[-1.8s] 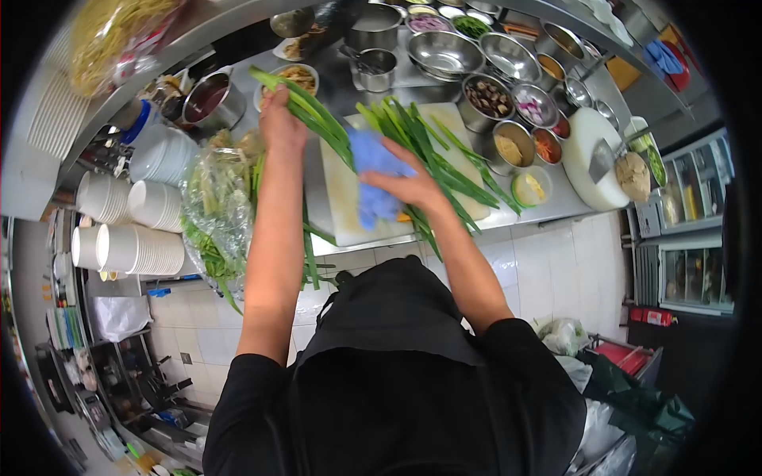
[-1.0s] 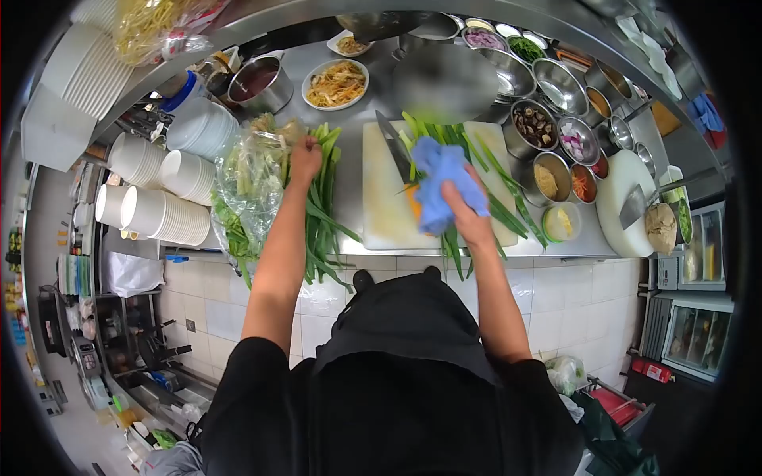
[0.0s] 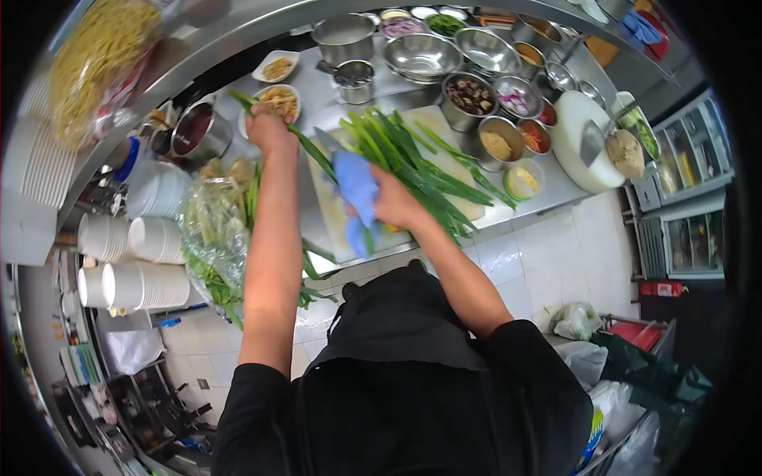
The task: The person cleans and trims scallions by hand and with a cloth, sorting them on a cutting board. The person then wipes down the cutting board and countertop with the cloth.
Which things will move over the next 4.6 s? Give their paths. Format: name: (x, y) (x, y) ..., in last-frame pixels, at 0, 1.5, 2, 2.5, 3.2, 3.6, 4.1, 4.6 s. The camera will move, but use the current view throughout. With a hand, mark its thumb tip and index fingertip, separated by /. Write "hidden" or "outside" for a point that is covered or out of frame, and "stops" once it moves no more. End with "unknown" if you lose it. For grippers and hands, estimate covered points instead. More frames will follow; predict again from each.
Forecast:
blue cloth: (356, 193) (292, 149) (499, 192) (395, 198) (360, 217) (324, 172) (290, 132) (295, 181)
long scallion: hidden (263, 130) (373, 189) hidden hidden hidden hidden hidden
broad dark scallion leaf: hidden hidden hidden hidden (267, 223) (254, 203) (266, 191) (256, 144)
left hand: (260, 101)/(269, 99) (245, 111)/(252, 103) (334, 140)/(321, 141) (257, 177)/(253, 175) (267, 175)/(259, 177) (245, 152)/(245, 143) (261, 164)/(269, 148) (218, 113)/(223, 102)
right hand: (350, 207)/(357, 158) (292, 165)/(300, 136) (494, 210)/(503, 179) (403, 214)/(402, 174) (363, 231)/(360, 192) (317, 188)/(317, 156) (286, 120)/(284, 96) (287, 181)/(289, 142)

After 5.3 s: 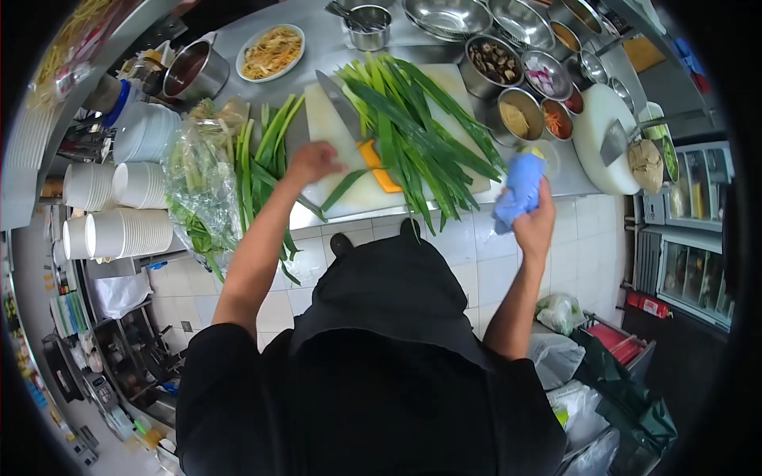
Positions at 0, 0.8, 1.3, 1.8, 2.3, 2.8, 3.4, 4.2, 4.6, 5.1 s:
blue cloth: (519, 190) (478, 157) (402, 147) (281, 81) (520, 172) (450, 147) (424, 153) (466, 182) (516, 185) (294, 118)
thick scallion: hidden hidden (259, 138) (260, 72) (390, 129) hidden hidden hidden hidden hidden
scallion with long dark leaf: hidden hidden hidden hidden hidden hidden (263, 167) (362, 118) (411, 128) hidden
wide scallion leaf: hidden hidden hidden hidden hidden hidden hidden (264, 151) (271, 170) (255, 150)
left hand: (337, 157)/(331, 152) (355, 169)/(350, 161) (264, 97)/(269, 88) (263, 45)/(265, 36) (339, 77)/(328, 72) (322, 100)/(318, 103) (270, 128)/(261, 128) (291, 56)/(301, 50) (274, 132)/(262, 133) (272, 113)/(275, 112)
right hand: (512, 189)/(531, 169) (464, 168)/(482, 131) (388, 152)/(406, 115) (274, 79)/(292, 35) (505, 175)/(532, 155) (444, 148)/(470, 115) (414, 158)/(434, 117) (459, 192)/(471, 154) (504, 185)/(529, 165) (293, 110)/(306, 74)

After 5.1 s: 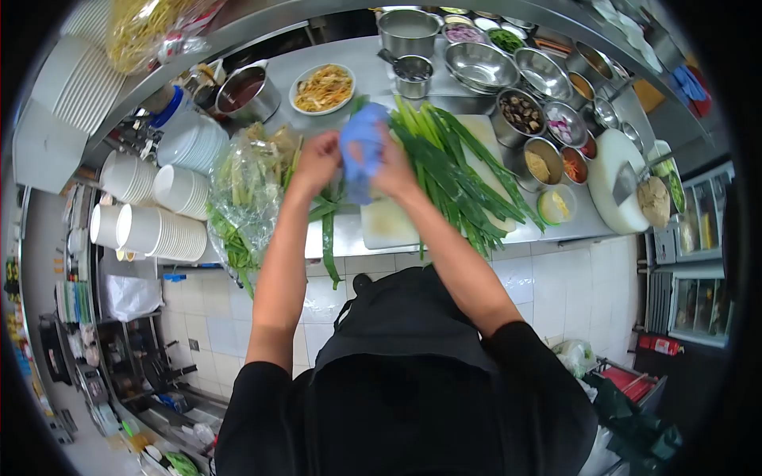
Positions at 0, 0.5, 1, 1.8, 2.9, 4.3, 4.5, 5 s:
blue cloth: (362, 148) (382, 149) (539, 209) (337, 124) (548, 226) (546, 212) (528, 213) (401, 173)
wide scallion leaf: (333, 167) (365, 108) (433, 161) hidden hidden hidden hidden hidden
scallion with pale stem: hidden hidden hidden hidden hidden (297, 207) (296, 194) (294, 156)
left hand: (335, 142)/(337, 141) (351, 83)/(354, 82) (360, 152)/(349, 148) (320, 161)/(323, 160) (329, 158)/(321, 156) (390, 128)/(379, 123) (310, 157)/(305, 158) (298, 133)/(307, 133)
right hand: (364, 139)/(374, 111) (375, 146)/(387, 118) (526, 207)/(539, 188) (328, 112)/(344, 93) (536, 219)/(547, 204) (534, 214)/(558, 189) (520, 213)/(541, 185) (395, 179)/(406, 141)

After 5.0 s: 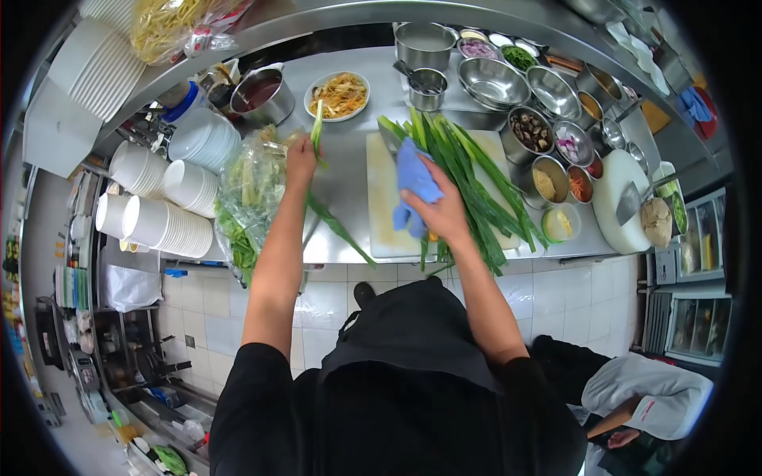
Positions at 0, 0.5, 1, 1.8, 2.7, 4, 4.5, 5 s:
blue cloth: (413, 184) (432, 132) (516, 220) (406, 203) (526, 273) (325, 224) stops
white plate of fried noodles: (337, 95) (337, 95) (337, 95) (337, 95) (337, 95) (331, 99) (351, 126) (231, 312)
scallion with pale stem: (308, 161) (395, 155) (466, 187) hidden hidden hidden hidden hidden
loose scallion leaf: (337, 226) (337, 226) (337, 226) (338, 215) (477, 180) hidden hidden hidden
left hand: (312, 138)/(321, 139) (387, 130)/(391, 130) (431, 132)/(424, 131) (332, 194)/(333, 188) (432, 145)/(420, 138) (283, 371)/(282, 374) (218, 325)/(221, 326) (178, 307)/(180, 306)
right hand: (407, 190)/(420, 153) (426, 124)/(441, 105) (512, 223)/(527, 196) (402, 199)/(407, 169) (524, 277)/(536, 241) (335, 108)/(333, 105) (362, 136)/(361, 134) (233, 337)/(240, 329)

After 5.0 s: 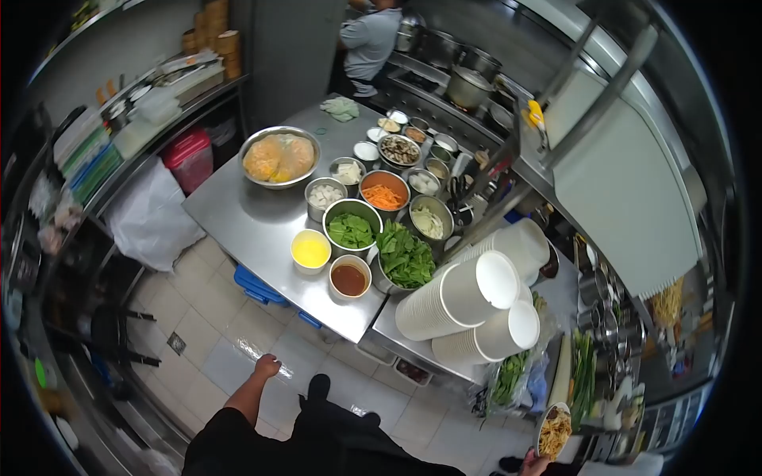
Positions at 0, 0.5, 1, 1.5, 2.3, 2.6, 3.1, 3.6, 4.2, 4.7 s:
blue cloth: (538, 381) (538, 381) (538, 381) (538, 381) (538, 381) (538, 381) (541, 369) (575, 307) (553, 305) (515, 423)
white plate of fried noodles: (554, 432) outside outside hidden hidden hidden hidden hidden hidden hidden
left hand: (283, 362)/(277, 358) (340, 399)/(340, 391) (329, 427)/(329, 424) (351, 441)/(352, 434) (354, 405)/(351, 402) (419, 412)/(413, 405) (411, 440)/(407, 438) (412, 456)/(405, 455) outside (431, 469)/(421, 464)
right hand: (551, 447)/(550, 442) outside outside outside outside/(463, 475) (487, 458)/(491, 450) (545, 372)/(550, 364) (580, 303)/(581, 299) (549, 312)/(547, 300) (530, 418)/(527, 411)

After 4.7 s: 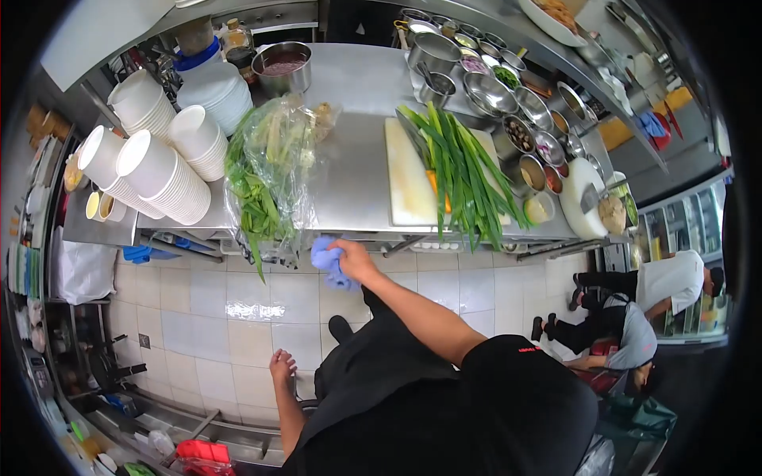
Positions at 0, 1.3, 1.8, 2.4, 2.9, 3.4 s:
blue cloth: (332, 262) (327, 97) (345, 218) (567, 255) (575, 217) (575, 217)
left hand: (285, 350)/(281, 347) (337, 368)/(338, 371) (297, 339)/(295, 338) (323, 321)/(320, 321) (424, 179)/(417, 179) (408, 153)/(403, 157)
right hand: (345, 249)/(330, 240) (332, 97)/(317, 94) (353, 233)/(340, 221) (576, 248)/(576, 241) (501, 172)/(500, 167) (472, 202)/(469, 194)

